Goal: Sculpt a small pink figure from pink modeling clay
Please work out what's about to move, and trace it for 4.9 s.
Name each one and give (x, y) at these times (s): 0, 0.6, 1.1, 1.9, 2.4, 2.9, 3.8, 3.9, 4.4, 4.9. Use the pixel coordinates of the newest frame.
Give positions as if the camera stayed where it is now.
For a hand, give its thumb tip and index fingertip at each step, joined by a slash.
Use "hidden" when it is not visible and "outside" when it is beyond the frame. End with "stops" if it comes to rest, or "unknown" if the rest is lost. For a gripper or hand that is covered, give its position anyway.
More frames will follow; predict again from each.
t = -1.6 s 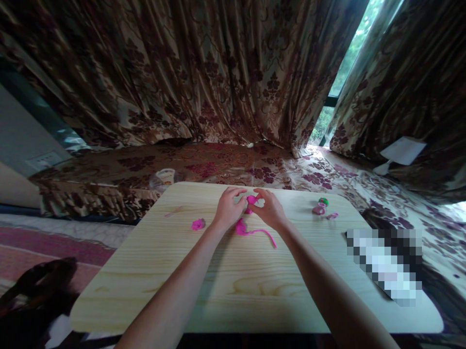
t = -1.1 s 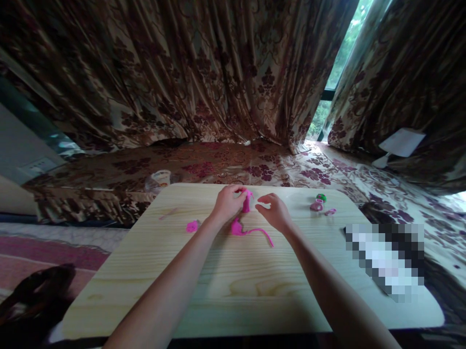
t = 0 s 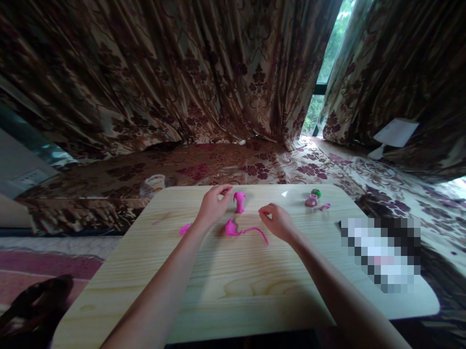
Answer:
thin pink clay strand: (256, 230) (254, 230) (251, 231) (259, 230) (263, 230) (245, 246) stops
left hand: (232, 192)/(234, 189) (254, 222)/(260, 218) (251, 225)/(255, 226) (261, 233)/(258, 239) (268, 235)/(266, 238) (241, 229)/(243, 229) (248, 210)/(237, 188) (248, 209)/(237, 188) (249, 210)/(248, 206) (248, 208)/(246, 208)
right hand: (261, 215)/(258, 215) (259, 223)/(256, 223) (256, 225)/(251, 224) (284, 223)/(276, 212) (368, 248)/(363, 233) (267, 212)/(261, 210) (252, 213)/(252, 200) (248, 210)/(249, 196) (248, 203)/(246, 202) (257, 202)/(256, 199)

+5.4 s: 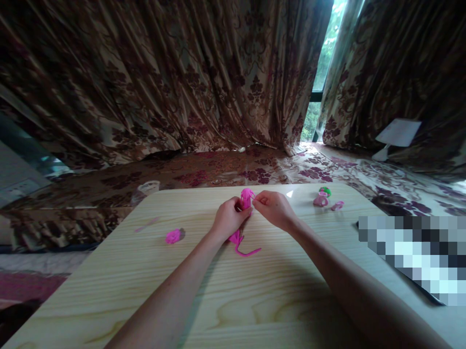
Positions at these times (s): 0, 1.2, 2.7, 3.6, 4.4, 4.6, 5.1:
pink clay figure: (247, 199) (250, 199) (251, 200) (252, 202) (247, 193) (261, 189) (258, 185)
left hand: (250, 209)/(245, 209) (252, 209)/(245, 211) (255, 213)/(248, 212) (257, 215)/(251, 212) (255, 206)/(251, 210) (260, 205)/(263, 202) (268, 196)/(267, 187)
right hand: (255, 202)/(256, 206) (260, 205)/(260, 208) (268, 198)/(265, 197) (262, 202)/(260, 202) (258, 204)/(248, 202) (262, 200)/(251, 199) (268, 202)/(259, 188)

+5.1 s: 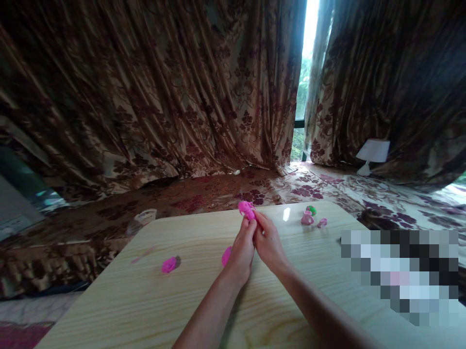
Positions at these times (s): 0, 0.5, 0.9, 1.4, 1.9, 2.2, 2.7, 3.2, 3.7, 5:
pink clay figure: (247, 210) (226, 211) (229, 212) (232, 210) (228, 211) (231, 215) (231, 214) (231, 209) (232, 210) (236, 217)
left hand: (255, 220)/(255, 211) (232, 218)/(242, 212) (216, 216)/(241, 211) (218, 216)/(241, 211) (220, 215)/(238, 209) (234, 219)/(234, 214) (238, 222)/(237, 215) (223, 214)/(239, 208) (221, 214)/(241, 209) (242, 229)/(242, 223)
right hand: (256, 224)/(248, 212) (242, 238)/(237, 213) (233, 244)/(233, 214) (229, 236)/(235, 214) (233, 230)/(230, 211) (246, 227)/(240, 209) (247, 231)/(234, 214) (240, 238)/(233, 211) (239, 246)/(235, 216) (241, 237)/(243, 236)

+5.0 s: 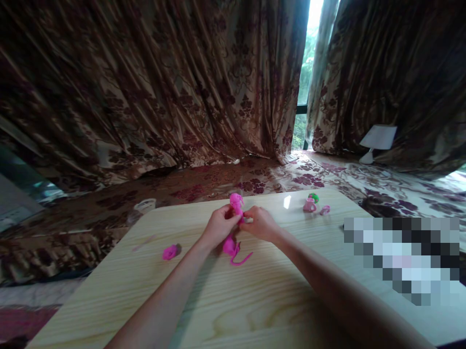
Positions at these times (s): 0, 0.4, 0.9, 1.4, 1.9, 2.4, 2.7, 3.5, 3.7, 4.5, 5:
pink clay figure: (237, 206) (238, 209) (237, 210) (243, 211) (245, 211) (244, 212) (246, 212) (241, 210) (241, 210) (241, 208) (232, 206)
left hand: (243, 217)/(243, 211) (242, 221)/(244, 218) (241, 219)/(242, 217) (244, 224)/(244, 216) (242, 213)/(242, 212) (241, 214)/(241, 213) (237, 213)/(237, 213) (240, 215)/(239, 204) (239, 215)/(240, 205) (241, 213)/(239, 209) (232, 210)/(234, 207)
right hand: (242, 225)/(244, 224) (243, 227)/(245, 226) (248, 226)/(245, 219) (242, 219)/(240, 220) (245, 217)/(243, 218) (244, 218)/(242, 220) (245, 217)/(244, 218) (246, 217)/(243, 215) (245, 218)/(244, 219) (246, 217)/(248, 218) (241, 218)/(244, 211)

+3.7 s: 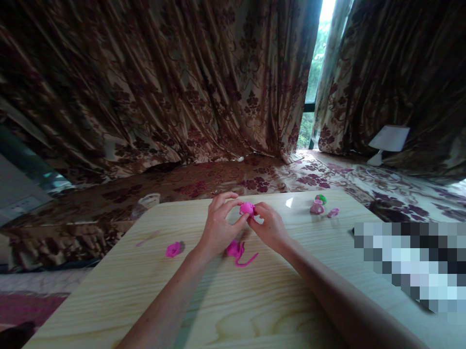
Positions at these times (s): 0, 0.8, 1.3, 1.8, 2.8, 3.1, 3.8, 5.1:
pink clay figure: (247, 209) (247, 207) (238, 204) (244, 212) (241, 211) (245, 214) stops
right hand: (251, 217)/(249, 218) (251, 216)/(253, 217) (247, 217)/(249, 210) (252, 209)/(252, 204) (256, 208)/(253, 208) (250, 209)/(248, 211) (253, 209)/(251, 208) (250, 212)/(248, 210)

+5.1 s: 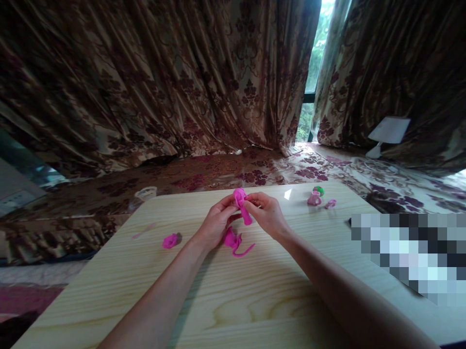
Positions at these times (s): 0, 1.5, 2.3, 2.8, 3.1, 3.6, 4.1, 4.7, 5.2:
left hand: (241, 206)/(243, 197) (237, 203)/(240, 195) (238, 202)/(240, 195) (235, 205)/(238, 196) (239, 206)/(243, 200) (239, 205)/(243, 197) (240, 205)/(243, 198) (237, 202)/(237, 195) (240, 207)/(229, 196)
right hand: (246, 203)/(244, 202) (254, 199)/(250, 199) (248, 203)/(248, 207) (250, 199)/(249, 193) (250, 201)/(246, 204) (258, 199)/(246, 186) (252, 199)/(248, 201) (253, 200)/(249, 197) (243, 216)/(243, 214)

